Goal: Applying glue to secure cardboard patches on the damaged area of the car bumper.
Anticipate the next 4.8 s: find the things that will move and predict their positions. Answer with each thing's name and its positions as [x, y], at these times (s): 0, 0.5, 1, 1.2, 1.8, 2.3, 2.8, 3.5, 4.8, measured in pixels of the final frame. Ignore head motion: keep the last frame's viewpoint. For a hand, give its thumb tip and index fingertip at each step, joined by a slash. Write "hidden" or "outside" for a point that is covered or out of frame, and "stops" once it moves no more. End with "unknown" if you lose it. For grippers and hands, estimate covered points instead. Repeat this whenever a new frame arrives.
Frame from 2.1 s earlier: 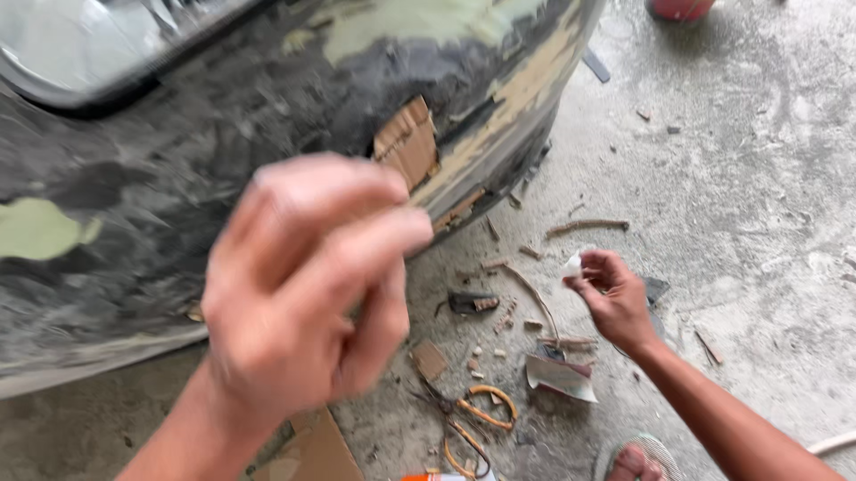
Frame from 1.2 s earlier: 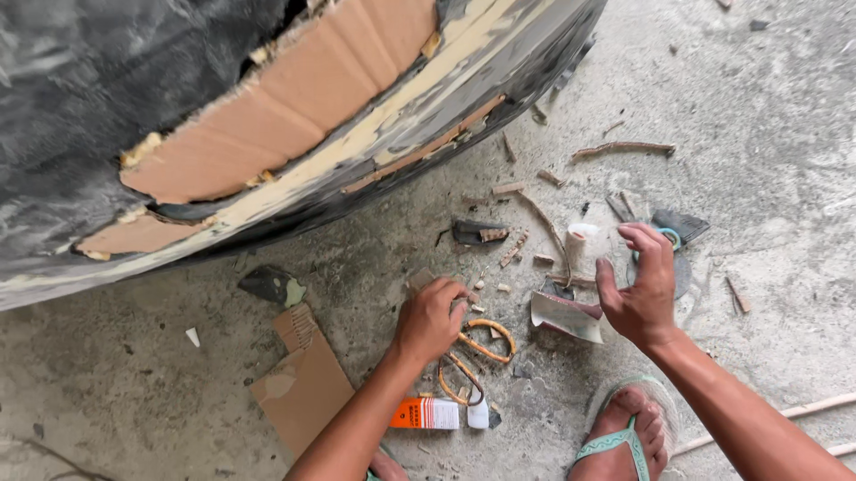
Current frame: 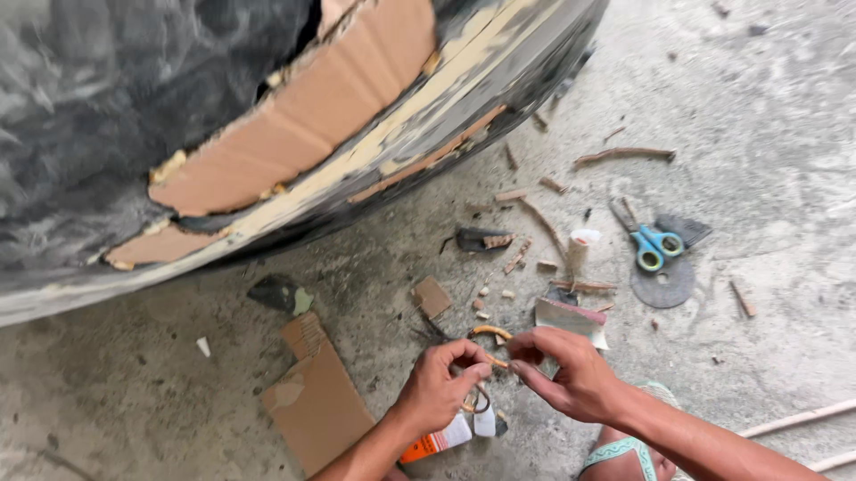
tiny yellowish filler scrap: [496, 362] [509, 340] hidden hidden hidden hidden hidden outside outside
left hand: [486, 366]/[487, 371] [507, 337]/[504, 339] [508, 342]/[503, 346] [500, 342]/[496, 343] [481, 328]/[492, 320] [451, 202]/[459, 201] outside outside outside
right hand: [513, 364]/[512, 358] [511, 339]/[509, 342] [526, 339]/[527, 346] [508, 337]/[516, 336] [536, 273]/[535, 285] outside/[561, 17] outside outside outside

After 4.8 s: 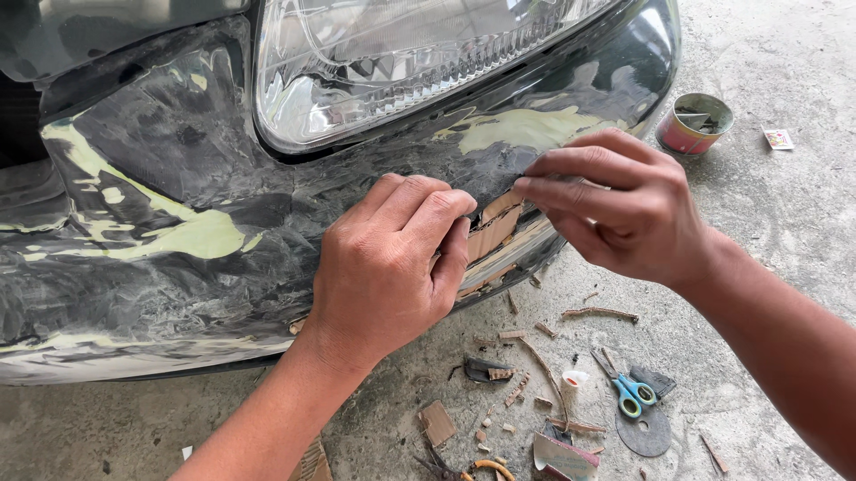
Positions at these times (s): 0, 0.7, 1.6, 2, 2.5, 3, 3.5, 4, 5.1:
small white glue bottle: [572, 386] [572, 386] [603, 349] [638, 219] [588, 167] [584, 164] [649, 189] [588, 374] [589, 383]
left hand: [458, 211]/[469, 210] [465, 211]/[475, 205] [397, 223]/[405, 212] [400, 223]/[405, 209] [400, 225]/[406, 217] [402, 224]/[408, 216] [412, 225]/[417, 213] [453, 396]/[452, 390] [484, 450]/[490, 466]
right hand: [550, 201]/[517, 193] [576, 203]/[556, 178] [598, 355]/[592, 330] [633, 251]/[641, 207] [581, 184]/[580, 151] [576, 173]/[574, 147] [661, 212]/[664, 183] [584, 381]/[596, 369] [574, 431]/[581, 407]

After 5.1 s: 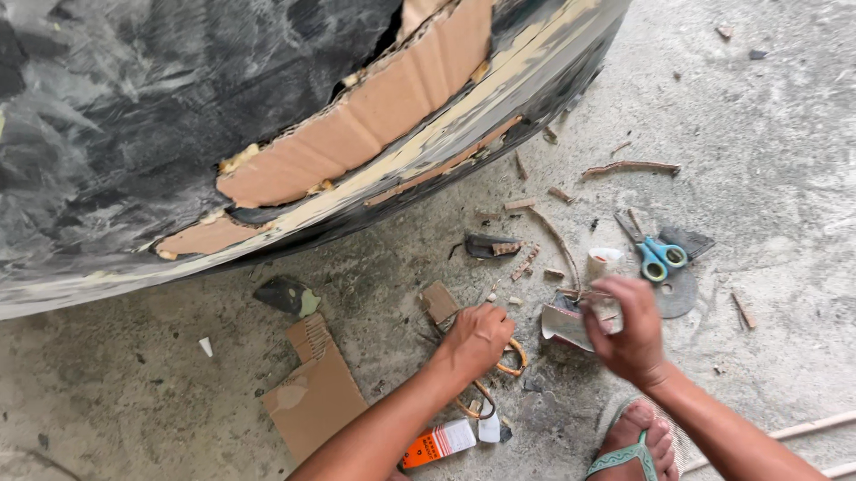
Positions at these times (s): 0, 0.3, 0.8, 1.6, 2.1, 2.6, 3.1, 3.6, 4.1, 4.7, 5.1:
left hand: [489, 325]/[495, 339] [502, 328]/[506, 331] [555, 293]/[554, 306] [576, 296]/[572, 292] [544, 300]/[541, 302] [557, 311]/[549, 292] [576, 286]/[571, 296] [519, 333]/[504, 350] [457, 304]/[476, 317] [376, 101]/outside [342, 128]/[353, 24]
right hand: [585, 306]/[596, 281] [556, 323]/[554, 312] [573, 294]/[570, 289] [584, 294]/[580, 299] [619, 247]/[608, 269] [604, 269]/[598, 276] [591, 289]/[586, 288] [622, 237]/[616, 256] [585, 102]/[594, 105] outside outside

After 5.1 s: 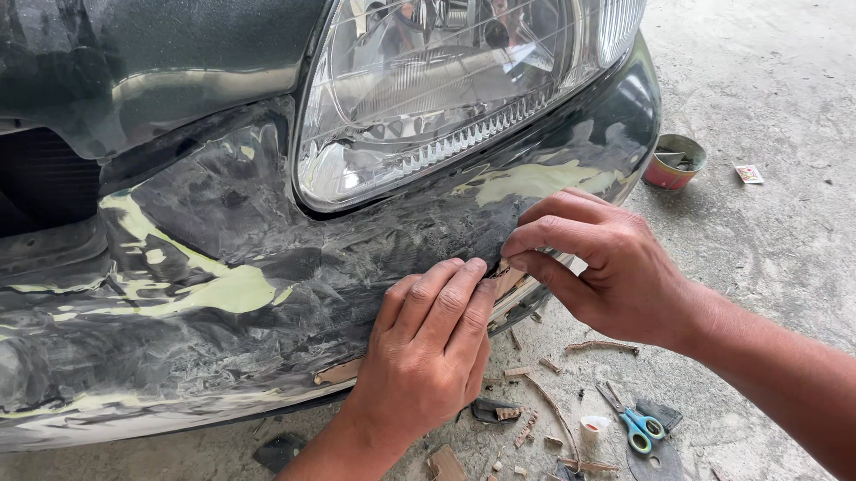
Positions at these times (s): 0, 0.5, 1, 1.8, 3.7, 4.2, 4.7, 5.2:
small white glue bottle: [594, 433] [594, 433] [594, 433] [594, 433] [579, 237] [566, 237] [640, 263] [597, 404]
right hand: [515, 256]/[505, 255] [504, 261]/[501, 260] [522, 279]/[501, 266] [527, 285]/[500, 266] [584, 253]/[572, 220] [568, 251]/[560, 224] [649, 280]/[655, 253] [598, 413]/[600, 401]

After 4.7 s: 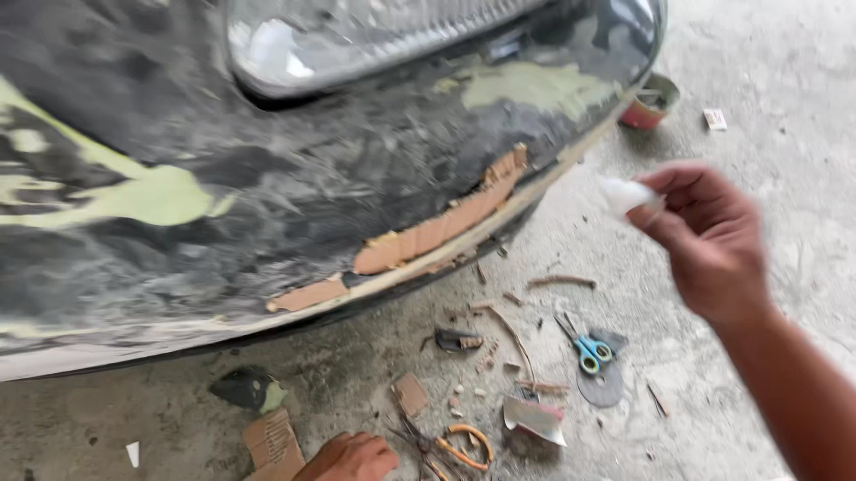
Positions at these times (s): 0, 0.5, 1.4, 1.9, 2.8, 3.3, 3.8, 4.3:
small white glue bottle: [629, 195] [557, 337] [550, 343] [559, 349] [620, 224] [615, 186] stops
left hand: outside/[402, 466] [424, 432]/[422, 437] [532, 282]/[528, 258] [495, 224]/[514, 192] [476, 236]/[512, 193] [475, 234]/[509, 191] stops
right hand: [637, 212]/[646, 185] [556, 345]/[559, 334] [552, 355]/[554, 336] [549, 352]/[550, 337] [618, 253]/[629, 214] [620, 197]/[605, 172] [615, 191]/[599, 171] [611, 189]/[597, 165]

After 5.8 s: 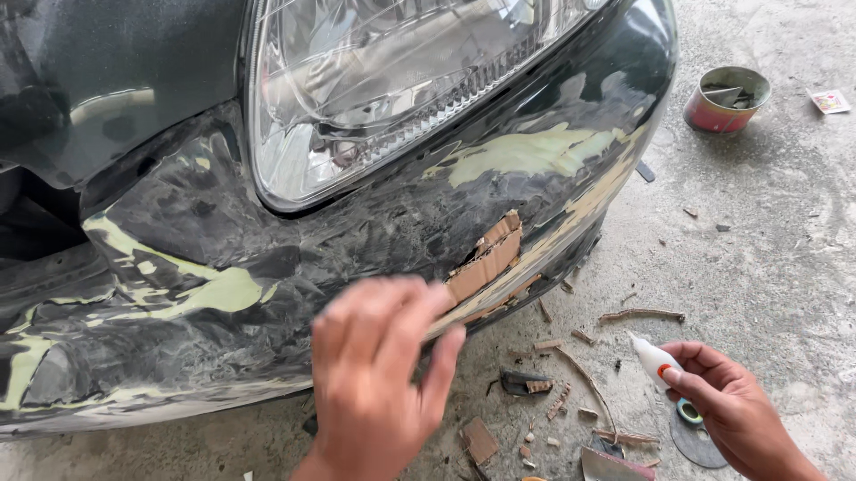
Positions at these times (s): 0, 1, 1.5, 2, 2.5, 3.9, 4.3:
small white glue bottle: [657, 362] [653, 372] [652, 371] [630, 380] [628, 384] [630, 394] hidden
left hand: [460, 328]/[443, 293] [498, 278]/[436, 231] [427, 311]/[394, 257] [491, 444]/[498, 435] outside [592, 439]/[592, 451] [559, 417]/[557, 429]
right hand: [669, 373]/[659, 357] [663, 382]/[649, 364] [664, 384]/[652, 366] [625, 389]/[627, 377] [634, 396]/[631, 376] [602, 456]/[590, 437] [576, 425]/[570, 420]

